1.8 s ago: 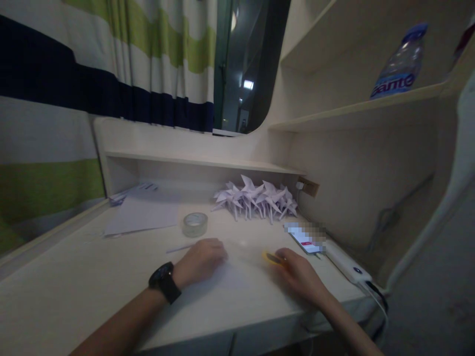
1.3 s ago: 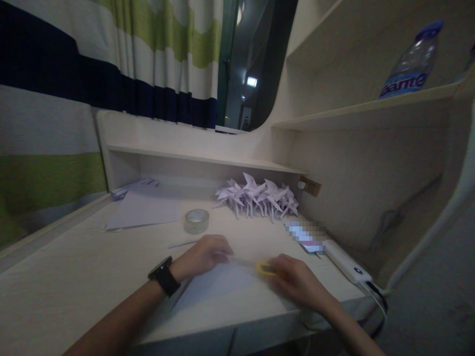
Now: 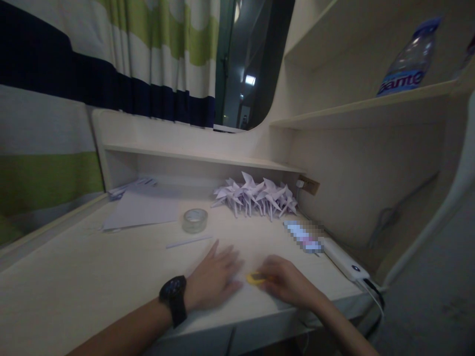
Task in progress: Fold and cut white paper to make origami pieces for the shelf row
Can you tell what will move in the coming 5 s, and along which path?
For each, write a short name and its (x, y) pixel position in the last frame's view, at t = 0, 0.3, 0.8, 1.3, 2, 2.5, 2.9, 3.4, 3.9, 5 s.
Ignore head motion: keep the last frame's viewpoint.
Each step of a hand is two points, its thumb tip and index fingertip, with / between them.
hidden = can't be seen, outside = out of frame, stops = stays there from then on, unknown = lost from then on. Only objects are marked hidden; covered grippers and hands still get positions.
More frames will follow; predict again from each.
yellow utility knife: (261, 280) (260, 278) (264, 281) (262, 284) (264, 283) (266, 282) (266, 282) (265, 284) (262, 277) (257, 268)
left hand: (241, 284)/(247, 264) (234, 271)/(241, 257) unknown
right hand: (260, 284)/(259, 281) (260, 282)/(260, 280) (265, 286)/(263, 283) (261, 291)/(259, 285) (257, 285)/(254, 285) (250, 297)/(244, 291) (251, 293)/(245, 293) (251, 286)/(249, 288) (251, 280)/(247, 282) (248, 274)/(242, 275)

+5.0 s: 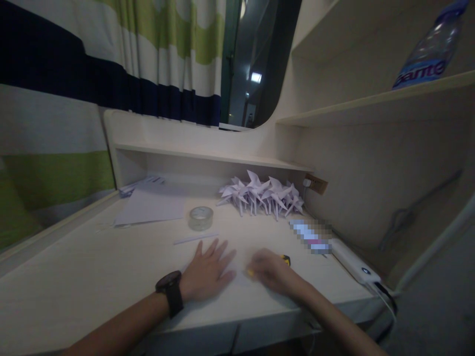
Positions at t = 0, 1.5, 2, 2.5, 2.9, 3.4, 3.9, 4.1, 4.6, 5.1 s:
yellow utility knife: (263, 267) (278, 261) (277, 261) (277, 262) (277, 260) (277, 262) (280, 261) (281, 262) (279, 262) (278, 272)
folded white paper triangle: (230, 274) (231, 273) (228, 254) (234, 243) (235, 239) (221, 264) (230, 272) (230, 272) (231, 276) (228, 273)
left hand: (234, 273)/(237, 252) (234, 274)/(229, 282) (231, 250)/(235, 250) (233, 230)/(235, 232) (224, 206)/(225, 213) (197, 248)/(192, 244) (229, 258)/(244, 253) (229, 260)/(239, 258) (225, 259)/(231, 258) (225, 255)/(226, 258)
right hand: (254, 272)/(247, 273) (268, 264)/(263, 263) (267, 264)/(262, 262) (267, 264)/(262, 262) (268, 264)/(262, 261) (268, 263)/(263, 264) (269, 262)/(264, 259) (269, 261)/(266, 258) (269, 262)/(264, 260) (265, 272)/(263, 272)

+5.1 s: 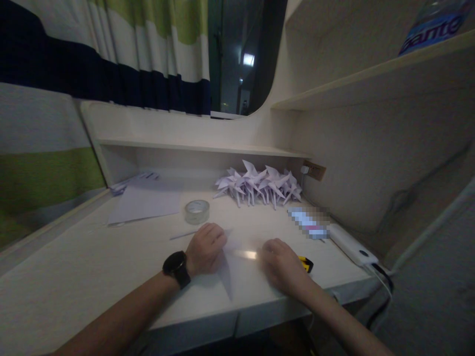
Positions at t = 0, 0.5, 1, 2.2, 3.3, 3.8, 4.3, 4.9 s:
yellow utility knife: (276, 260) (268, 259) (262, 263) (261, 272) (262, 274) (264, 267) (269, 260) (268, 231)
folded white paper triangle: (226, 265) (230, 258) (231, 262) (231, 261) hidden (230, 261) (230, 252) (226, 249)
left hand: (222, 247)/(224, 250) (226, 244)/(232, 226) (236, 261)/(242, 243) (234, 255)/(233, 236) unknown
right hand: (264, 261)/(262, 261) (254, 257)/(256, 262) (245, 261)/(250, 264) (257, 272)/(255, 273) (254, 272)/(251, 273) (257, 271)/(251, 274) (263, 265)/(257, 267) (263, 230)/(266, 234)

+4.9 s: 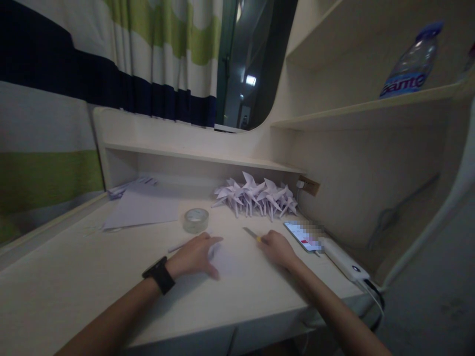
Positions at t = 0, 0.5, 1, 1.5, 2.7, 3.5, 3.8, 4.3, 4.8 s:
yellow utility knife: (265, 243) (263, 239) (263, 238) (251, 236) (253, 230) (265, 227) (279, 228) (280, 228) (268, 227)
folded white paper triangle: (224, 260) (223, 266) (211, 265) (217, 265) (219, 266) (228, 258) (233, 265) (228, 251) (223, 254)
left hand: (216, 279)/(221, 239) (216, 256)/(221, 232) (214, 244)/(215, 246) (217, 235)/(212, 225) (222, 246)/(222, 256) (219, 247)/(218, 254) (234, 260)/(233, 261) (232, 253)/(236, 250) (221, 251)/(228, 250)
right hand: (260, 242)/(264, 246) (259, 238)/(262, 242) (259, 238)/(262, 240) (246, 240)/(240, 233) (236, 231)/(229, 232) (245, 228)/(242, 230) (262, 229)/(260, 229) (263, 227)/(263, 228) (248, 231)/(248, 230)

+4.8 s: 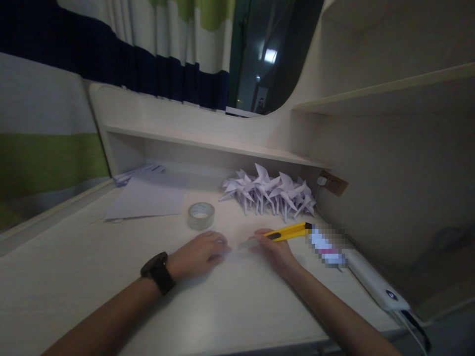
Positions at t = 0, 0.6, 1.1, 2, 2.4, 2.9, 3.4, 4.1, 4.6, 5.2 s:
yellow utility knife: (282, 234) (285, 244) (286, 247) (285, 249) (285, 251) stops
right hand: (258, 237)/(257, 234) (250, 249)/(251, 247) (249, 251)/(249, 251) (250, 253)/(249, 253) (248, 255)/(247, 256) (250, 254)/(247, 256) (250, 257)/(247, 257) stops

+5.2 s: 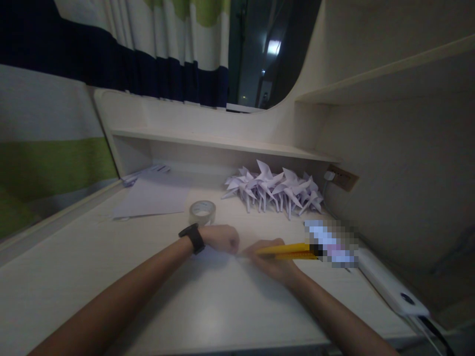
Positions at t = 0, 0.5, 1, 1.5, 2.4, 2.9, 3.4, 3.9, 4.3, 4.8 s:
yellow utility knife: (286, 251) (286, 252) (286, 253) (284, 250) (293, 232) (293, 231) (293, 231) (291, 231) (291, 231) (282, 236)
folded white paper triangle: (223, 256) (223, 257) (224, 258) (224, 259) (218, 283) (221, 294) (220, 292) (214, 284) (219, 261) (219, 261)
thin rolled paper stick: (191, 236) (191, 236) (191, 236) (191, 236) (191, 236) (191, 236) (191, 236) (157, 245) (153, 247) (153, 247)
left hand: (233, 253)/(235, 256) (232, 252)/(234, 255) (235, 253)/(236, 255) (233, 254)/(233, 254) (225, 242)/(228, 238) (236, 271)/(236, 272) (215, 287)/(232, 286) (214, 289)/(221, 278) (225, 257)/(232, 257) (225, 255)/(230, 258)
right hand: (249, 256)/(246, 257) (250, 255)/(247, 257) (250, 257)/(246, 257) (249, 256)/(247, 255) (263, 228)/(265, 227) (263, 228)/(265, 227) (264, 227)/(265, 227) (263, 228)/(264, 227) (261, 229)/(263, 228) (253, 240)/(253, 237)

